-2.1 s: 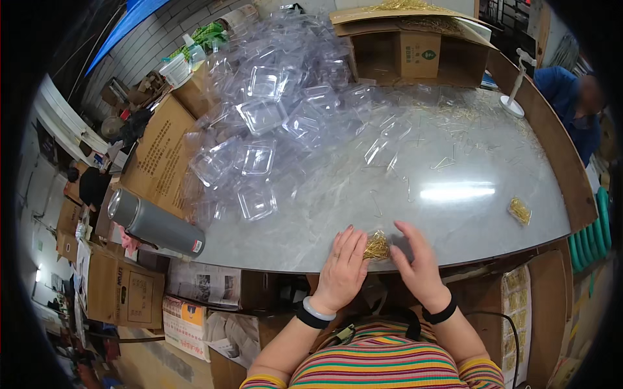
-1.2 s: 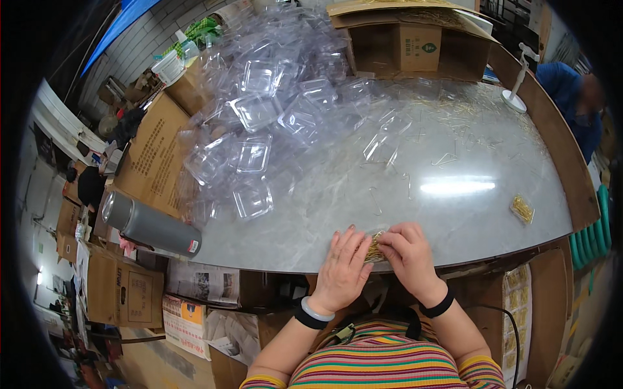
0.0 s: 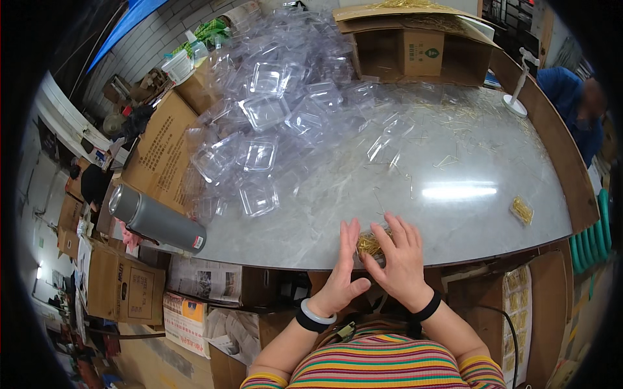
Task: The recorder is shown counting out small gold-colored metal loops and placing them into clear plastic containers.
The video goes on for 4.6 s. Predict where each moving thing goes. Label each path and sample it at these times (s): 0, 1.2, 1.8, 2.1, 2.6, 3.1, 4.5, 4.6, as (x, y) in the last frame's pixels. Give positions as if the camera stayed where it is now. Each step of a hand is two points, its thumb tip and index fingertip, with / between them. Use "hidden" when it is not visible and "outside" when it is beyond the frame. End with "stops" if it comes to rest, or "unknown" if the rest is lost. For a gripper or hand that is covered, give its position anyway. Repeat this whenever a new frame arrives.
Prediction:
clear plastic container full of gold loops: (371, 246) (399, 240) (415, 238) (409, 238) (410, 239) (431, 249) (547, 207) (548, 206)
left hand: (372, 286)/(344, 220) (378, 252)/(375, 251) (378, 248)/(373, 227) (398, 254)/(389, 219) (390, 253)/(386, 222) (394, 261)/(376, 215) (394, 267)/(380, 226) (395, 267)/(380, 226)
right hand: (367, 256)/(377, 226) (384, 260)/(396, 227) (394, 256)/(404, 225) (396, 256)/(404, 220) (386, 260)/(398, 225) (404, 253)/(417, 227) (525, 220)/(546, 209) (525, 219)/(547, 208)

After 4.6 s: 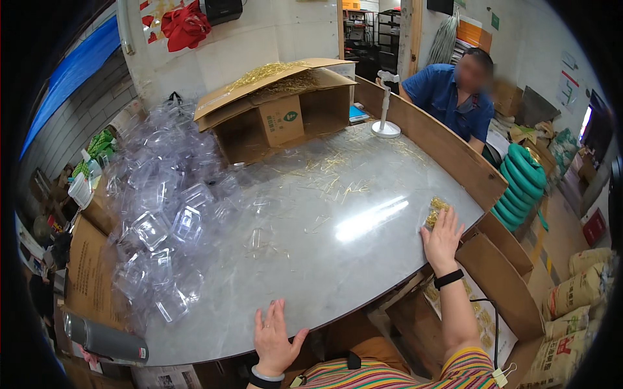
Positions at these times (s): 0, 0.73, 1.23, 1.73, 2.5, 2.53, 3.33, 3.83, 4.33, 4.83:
clear plastic clamshell container: hidden hidden hidden hidden (319, 169) (319, 169) (319, 169) (308, 197) (287, 212) (278, 247)
loose scatter of gold metal loops: (332, 172) (332, 172) (332, 172) (332, 172) (332, 172) (332, 172) (332, 172) (328, 203) (311, 218) (309, 232)
left hand: (306, 330)/(275, 302) (273, 343)/(255, 312) (269, 342)/(254, 321) (269, 343)/(257, 328) (266, 340)/(257, 325) (266, 340)/(257, 325) (271, 342)/(258, 327) (272, 342)/(256, 321) (274, 341)/(257, 323) (282, 342)/(257, 320)
right hand: (424, 230)/(443, 209) (353, 201)/(369, 188) (405, 150)/(420, 147) (392, 172)/(407, 165) (364, 147)/(377, 139) (366, 148)/(379, 141) (323, 156)/(328, 143) (313, 178)/(317, 169) (292, 235)/(284, 215) (281, 205)/(275, 193)

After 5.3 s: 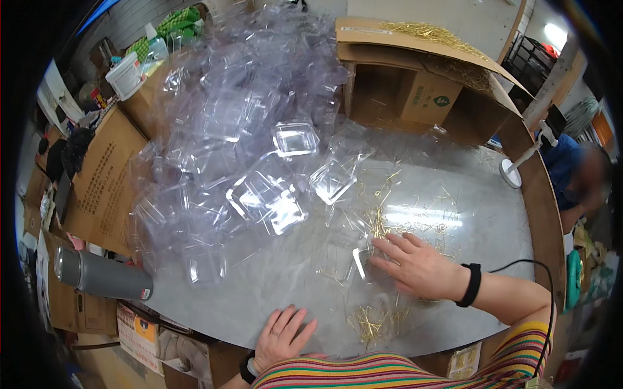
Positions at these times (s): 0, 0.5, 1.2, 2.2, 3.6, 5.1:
clear plastic clamshell container: (375, 265) (367, 295) (360, 294) (345, 352) (341, 359) (343, 352)
left hand: (325, 354)/(312, 323) (327, 356)/(313, 322) (317, 348)/(300, 313) (340, 364)/(343, 334) (352, 375)/(358, 340) (346, 368)/(348, 329)
right hand: (394, 281)/(378, 255) (381, 303)/(380, 288) (383, 295)/(382, 295) (370, 342)/(373, 335) (345, 363)/(342, 363) (360, 354)/(360, 349)

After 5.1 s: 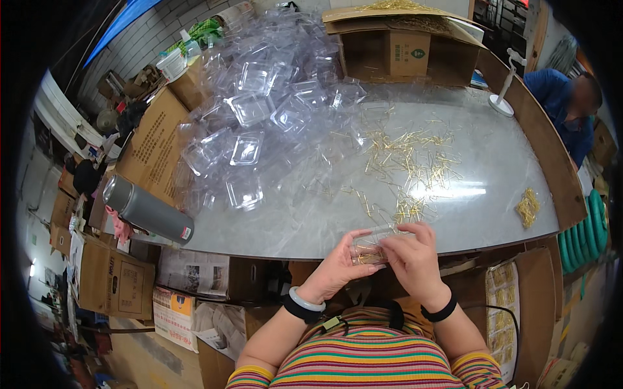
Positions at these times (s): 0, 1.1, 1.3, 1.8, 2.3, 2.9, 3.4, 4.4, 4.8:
clear plastic clamshell container: (371, 249) (370, 256) (370, 256) (299, 219) (292, 213) stops
small bunch of gold metal loops: (410, 209) (410, 209) (410, 209) (410, 209) (410, 209) (394, 205) (375, 222) (377, 225) (380, 227)
left hand: (376, 268)/(373, 231) (380, 275)/(377, 238) (379, 276)/(378, 239) (304, 230)/(280, 201) (297, 229)/(272, 209) (360, 246)/(347, 212) (372, 249)/(373, 214) (378, 243)/(372, 218) (380, 240)/(373, 213)
right hand: (387, 250)/(385, 240) (381, 248)/(381, 239) (385, 253)/(379, 244) (422, 233)/(424, 216) (358, 259)/(362, 254) (386, 239)/(386, 214) (393, 240)/(378, 220) (375, 208)/(363, 203) (397, 185)/(387, 176)

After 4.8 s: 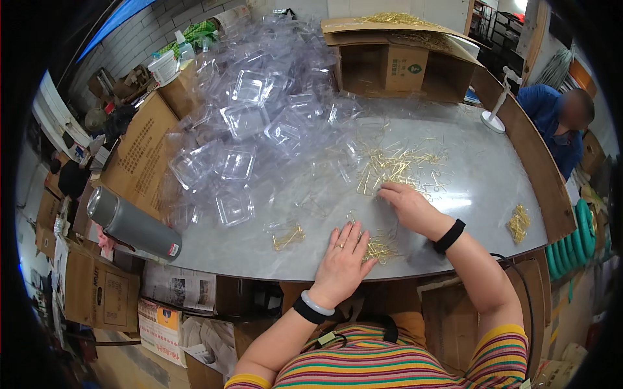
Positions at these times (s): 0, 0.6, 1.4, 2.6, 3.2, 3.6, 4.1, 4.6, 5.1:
small bunch of gold metal loops: (378, 250) (378, 252) (376, 250) (359, 254) (368, 252) (365, 250) (369, 253) (364, 258) (362, 259)
left hand: (373, 260)/(366, 233) (377, 271)/(366, 227) (367, 267)/(361, 232) (345, 274)/(348, 234) (362, 262)/(361, 235) (353, 271)/(354, 232) (362, 265)/(364, 238) (356, 269)/(360, 231) (352, 267)/(355, 226)
right hand: (391, 204)/(381, 195) (388, 232)/(386, 222) (399, 262)/(395, 235) (378, 264)/(373, 243) (377, 268)/(377, 238) (385, 263)/(381, 240) (377, 274)/(375, 237) (371, 272)/(368, 241) (364, 267)/(362, 239)

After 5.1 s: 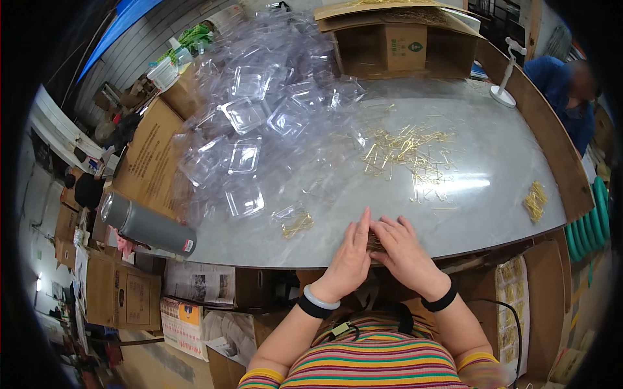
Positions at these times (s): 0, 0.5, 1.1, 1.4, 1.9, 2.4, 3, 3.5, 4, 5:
clear plastic clamshell container: (294, 223) (294, 223) (294, 223) (294, 223) (294, 223) (294, 223) (294, 223) (303, 271) (353, 288) (351, 253)
small bunch of gold metal loops: (374, 242) (377, 243) (383, 242) (380, 242) (379, 238) (375, 239) (362, 244) (364, 244) (353, 273) (353, 250)
left hand: (366, 251)/(366, 209) (367, 255)/(368, 216) (370, 257)/(373, 227) (362, 255)/(372, 228) (368, 252)/(371, 225) (361, 253)/(370, 223) (280, 234)/(278, 231) (285, 270)/(288, 274) (338, 286)/(341, 291) (347, 262)/(345, 241)
right hand: (378, 251)/(375, 222) (386, 261)/(384, 225) (396, 268)/(400, 229) (393, 257)/(381, 222) (382, 249)/(378, 223) (379, 251)/(378, 221) (379, 254)/(372, 235) (383, 250)/(375, 235) (375, 276)/(363, 260) (370, 256)/(365, 245)

